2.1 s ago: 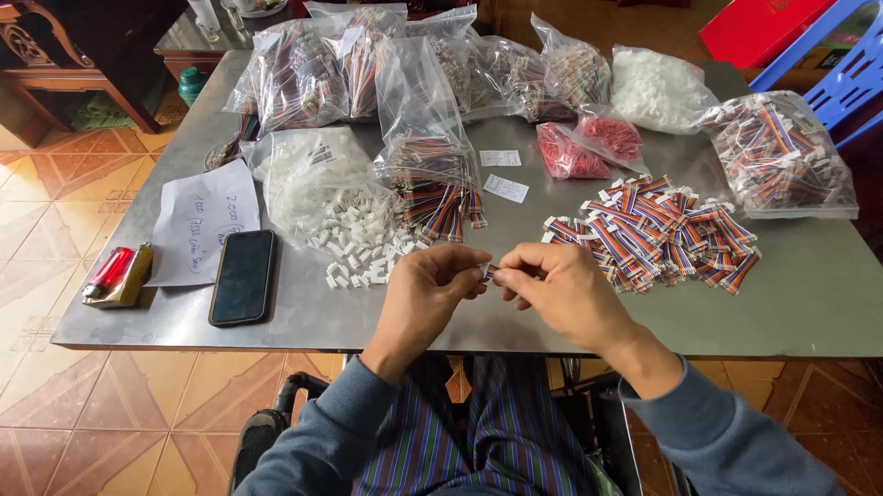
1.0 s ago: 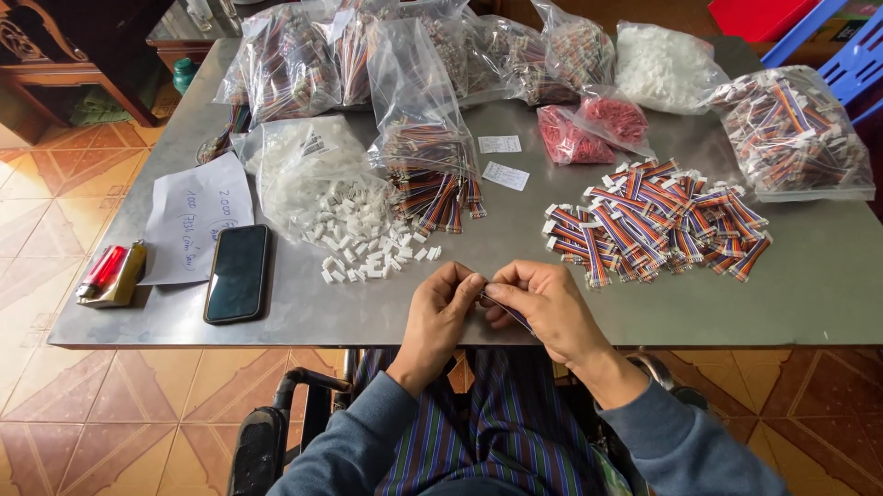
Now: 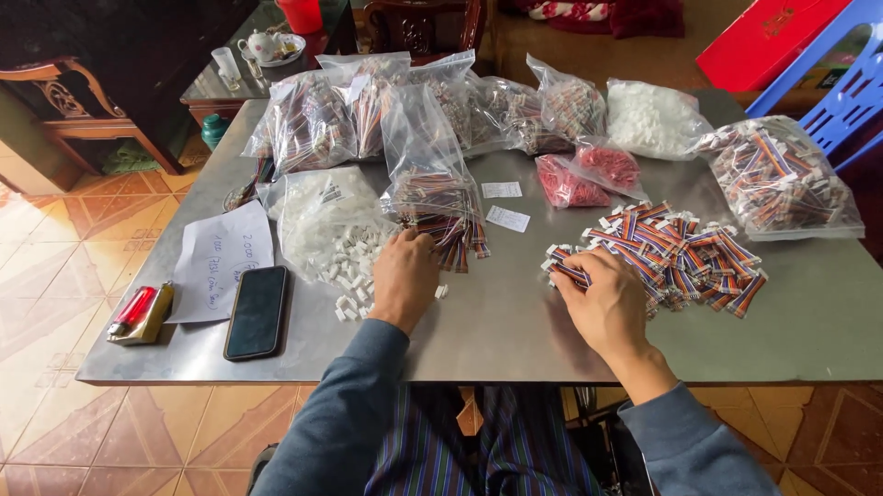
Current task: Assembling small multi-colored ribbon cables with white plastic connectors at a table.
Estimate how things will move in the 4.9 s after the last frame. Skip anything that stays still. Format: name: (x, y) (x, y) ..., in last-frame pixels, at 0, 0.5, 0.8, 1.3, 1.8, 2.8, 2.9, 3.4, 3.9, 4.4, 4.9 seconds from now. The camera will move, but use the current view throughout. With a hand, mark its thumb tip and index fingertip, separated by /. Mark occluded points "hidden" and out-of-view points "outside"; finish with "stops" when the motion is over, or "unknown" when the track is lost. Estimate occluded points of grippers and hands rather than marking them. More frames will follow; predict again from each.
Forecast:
multi-colored ribbon cable: hidden (485, 269) (499, 286) (495, 330) (494, 365) (483, 340) (497, 324) (500, 309) (502, 297) (498, 299) (504, 306)
left hand: (434, 257)/(430, 255) (482, 301)/(487, 302) (490, 320)/(498, 331) (487, 345)/(489, 338) (488, 331)/(480, 332) (477, 330)/(476, 338) (489, 325)/(465, 303) (444, 297)/(448, 294) (472, 293)/(480, 284) (478, 292)/(488, 285) (483, 296)/(491, 286)
right hand: (558, 276)/(565, 264) (482, 291)/(479, 290) (488, 312)/(485, 309) (486, 316)/(487, 320) (469, 344)/(477, 353) (482, 341)/(480, 352) (496, 325)/(495, 337) (493, 312)/(496, 322) (503, 302)/(506, 315) (501, 304)/(502, 315) (500, 307)/(509, 324)

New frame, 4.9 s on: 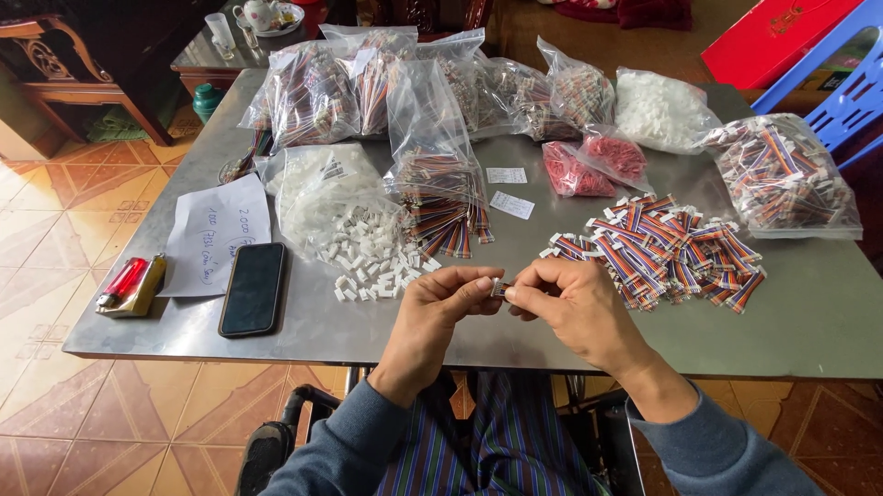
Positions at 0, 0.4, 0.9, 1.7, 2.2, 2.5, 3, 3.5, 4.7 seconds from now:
multi-colored ribbon cable: (509, 291) (510, 296) (522, 289) (509, 289) (509, 293) (510, 293) (508, 292) (504, 292) (500, 317)
left hand: (489, 280)/(497, 270) (495, 287)/(498, 271) (504, 292)/(507, 274) (494, 291)/(500, 277) (494, 292)/(502, 278) (498, 293)/(504, 278) (494, 291)/(500, 276) (486, 291)/(492, 276) (492, 296)/(499, 314)
right hand: (506, 292)/(513, 309) (505, 297)/(516, 311) (520, 293)/(524, 306) (513, 291)/(514, 302) (516, 294)/(517, 307) (510, 295)/(520, 302) (510, 300)/(515, 307) (507, 293)/(504, 302) (494, 315)/(495, 332)

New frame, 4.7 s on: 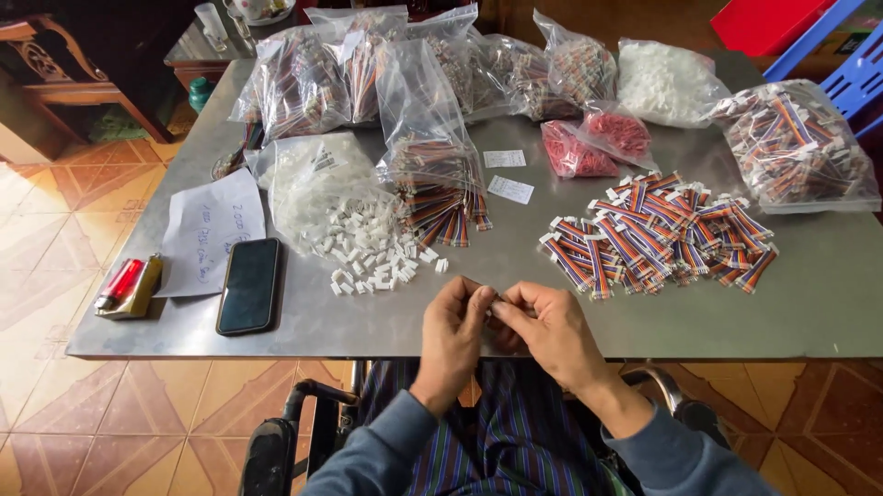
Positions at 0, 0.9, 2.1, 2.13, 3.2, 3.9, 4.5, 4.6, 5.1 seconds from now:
multi-colored ribbon cable: (497, 307) (560, 260) hidden hidden hidden hidden hidden hidden hidden
multi-colored ribbon cable: hidden hidden (485, 278) (487, 279) (494, 339) (480, 313) (509, 296) (509, 295) (511, 282)
left hand: (488, 286)/(495, 305) (440, 223)/(435, 218) (488, 316)/(467, 282) (489, 319)/(468, 284) (492, 294)/(485, 296) (473, 305)/(468, 321) (450, 279)/(441, 256) (449, 274)/(443, 261) (472, 282)/(473, 273)
right hand: (490, 305)/(492, 323) (547, 267)/(559, 251) (473, 304)/(479, 312) (476, 301)/(479, 306) (468, 316)/(479, 324) (476, 319)/(475, 322) (504, 296)/(505, 307) (503, 296)/(504, 307) (507, 284)/(510, 296)

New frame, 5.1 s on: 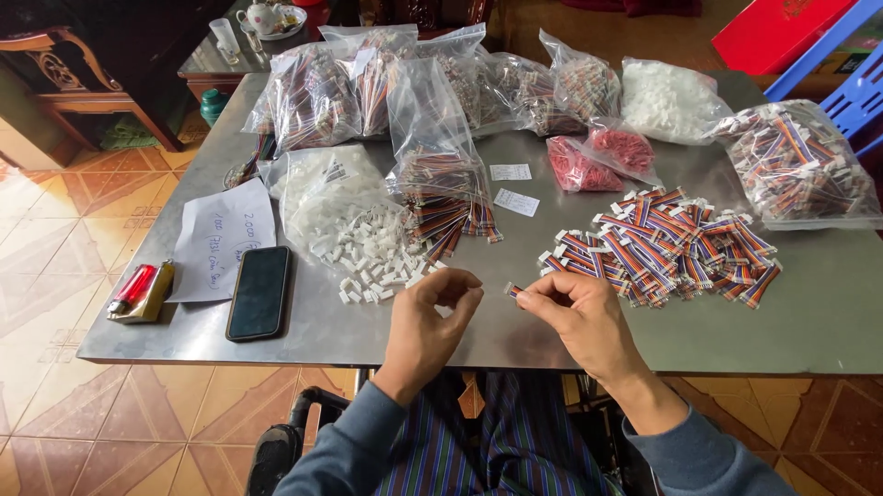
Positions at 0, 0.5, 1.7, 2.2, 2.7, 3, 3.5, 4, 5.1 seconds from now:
multi-colored ribbon cable: (519, 292) (507, 291) (516, 298) (512, 292) (513, 292) (509, 294) (498, 304) (495, 323) (566, 272)
small white plastic connector: hidden (490, 284) (503, 294) (502, 291) (500, 291) (498, 292) (496, 300) (492, 314) (545, 259)
left hand: (480, 291)/(481, 283) (481, 281)/(493, 272) (504, 299)/(505, 278) (500, 296)/(506, 279) (496, 295)/(502, 279) (493, 296)/(502, 279) (494, 293)/(503, 301) (486, 305)/(493, 321) (431, 260)/(417, 251)
right hand: (515, 295)/(518, 306) (510, 293)/(511, 307) (513, 299)/(521, 312) (514, 291)/(516, 307) (515, 297)/(516, 310) (514, 297)/(510, 308) (498, 306)/(494, 325) (495, 313)/(494, 328) (558, 283)/(566, 258)

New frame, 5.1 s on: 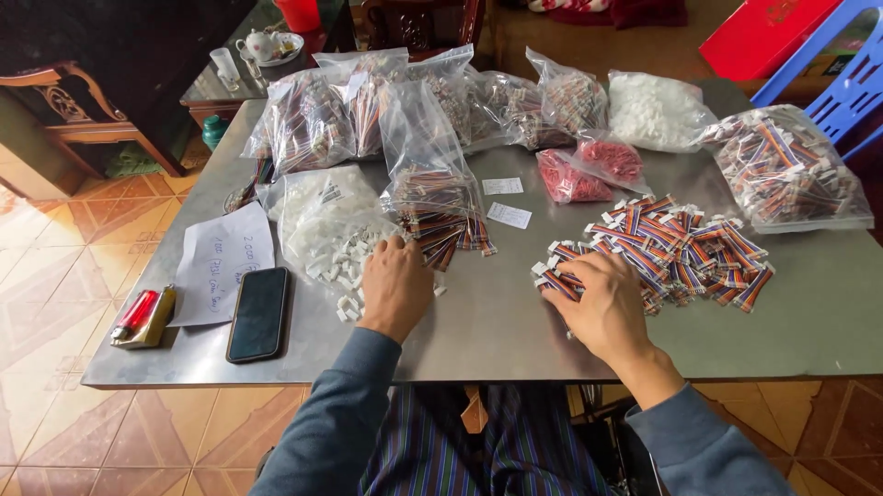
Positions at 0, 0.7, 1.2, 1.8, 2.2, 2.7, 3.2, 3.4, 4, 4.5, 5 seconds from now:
multi-colored ribbon cable: hidden (494, 281) (503, 296) (490, 363) (489, 336) (514, 317) (511, 310) (508, 308) (496, 314) (501, 313) (505, 315)
small white plastic connector: hidden hidden hidden hidden hidden hidden hidden (478, 301) (487, 306) stops
left hand: (428, 274)/(414, 266) (492, 316)/(474, 290) (498, 336)/(480, 297) (498, 325)/(489, 325) (489, 322)/(489, 332) (446, 302)/(442, 289) (466, 308)/(462, 289) (482, 306)/(480, 297) (482, 302)/(489, 296) (484, 301)/(492, 296) (492, 316)/(493, 295)
right hand: (552, 293)/(560, 269) (476, 307)/(477, 305) (483, 315)/(487, 318) (459, 346)/(472, 360) (480, 345)/(488, 354) (505, 315)/(508, 328) (508, 315)/(514, 328) (506, 313)/(509, 327) (501, 316)/(503, 329) (507, 313)/(512, 332) (503, 320)/(516, 332)

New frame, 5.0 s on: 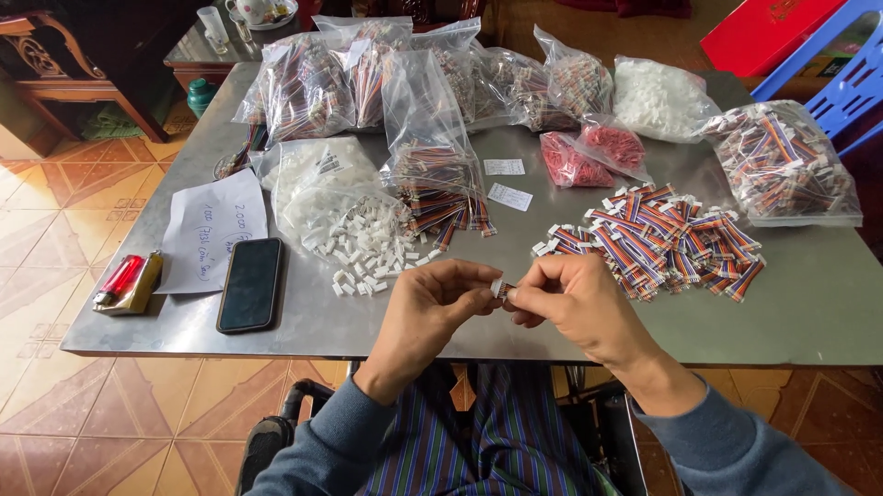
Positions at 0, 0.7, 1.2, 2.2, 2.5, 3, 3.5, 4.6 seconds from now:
left hand: (494, 295)/(496, 275) (489, 291)/(493, 274) (489, 287)/(494, 268) (483, 285)/(488, 268) (479, 282)/(484, 267) (478, 282)/(483, 266) (488, 284)/(498, 294) (492, 287)/(493, 305)
right hand: (505, 299)/(517, 312) (516, 284)/(515, 304) (507, 279)/(514, 299) (503, 282)/(507, 292) (501, 287)/(501, 295) (499, 281)/(501, 303) (489, 292)/(487, 312) (494, 303)/(492, 313)

